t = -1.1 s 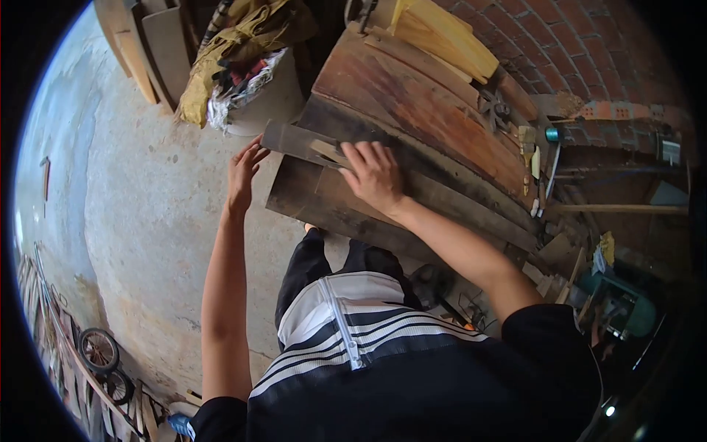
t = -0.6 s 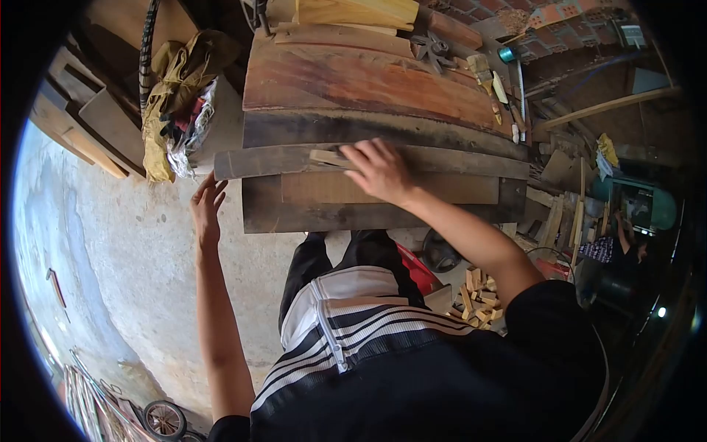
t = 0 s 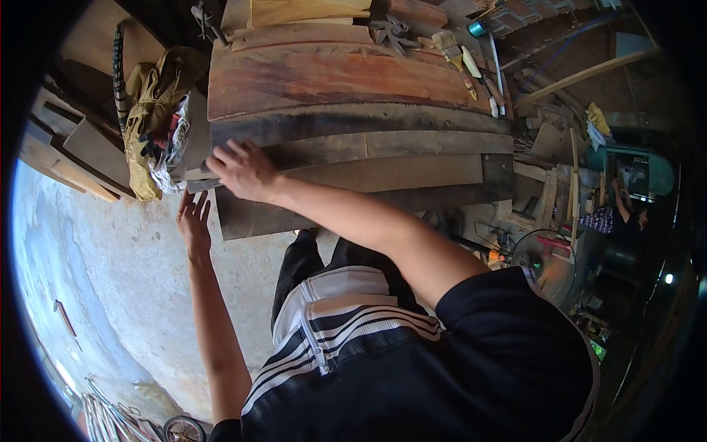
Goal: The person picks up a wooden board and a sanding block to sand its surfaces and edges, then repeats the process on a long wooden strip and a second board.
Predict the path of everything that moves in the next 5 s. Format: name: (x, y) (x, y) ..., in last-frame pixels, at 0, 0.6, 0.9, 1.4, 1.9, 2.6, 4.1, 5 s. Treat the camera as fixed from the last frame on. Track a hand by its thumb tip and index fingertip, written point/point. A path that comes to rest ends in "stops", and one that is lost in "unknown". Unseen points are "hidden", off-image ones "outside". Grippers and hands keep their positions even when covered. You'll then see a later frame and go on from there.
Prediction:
long dark wooden board: (360, 146) (373, 144) (371, 144) (398, 143) (406, 143) (391, 144) (360, 152) (294, 165)
small wooden sanding block: (208, 172) (211, 180) (363, 140) (373, 147) (434, 139) (510, 154) (402, 150) (334, 159)
left hand: (192, 204)/(189, 184) (196, 204)/(190, 187) (250, 184)/(235, 149) (295, 173)/(289, 137) (292, 174)/(287, 137) (199, 175)/(171, 175) (184, 180)/(182, 176) (180, 189)/(187, 175)
right hand: (228, 176)/(220, 161) (212, 191)/(206, 181) (377, 154)/(373, 133) (386, 152)/(380, 136) (438, 149)/(438, 132) (519, 143)/(511, 143) (413, 158)/(410, 140) (342, 168)/(332, 146)

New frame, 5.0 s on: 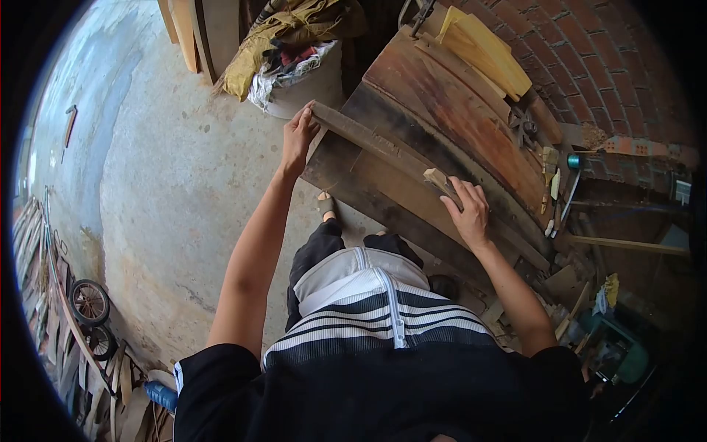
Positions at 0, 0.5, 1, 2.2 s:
long dark wooden board: (415, 167) (438, 185) (447, 191) (480, 216)
small wooden sanding block: (444, 186) (380, 143) (325, 110) (506, 229)
left hand: (306, 108)/(315, 102) (296, 107)/(312, 104) (293, 105)/(304, 98) (456, 178)/(444, 176)
right hand: (444, 196)/(452, 176) (386, 158)/(389, 133) (331, 126)/(336, 104) (507, 237)/(515, 226)

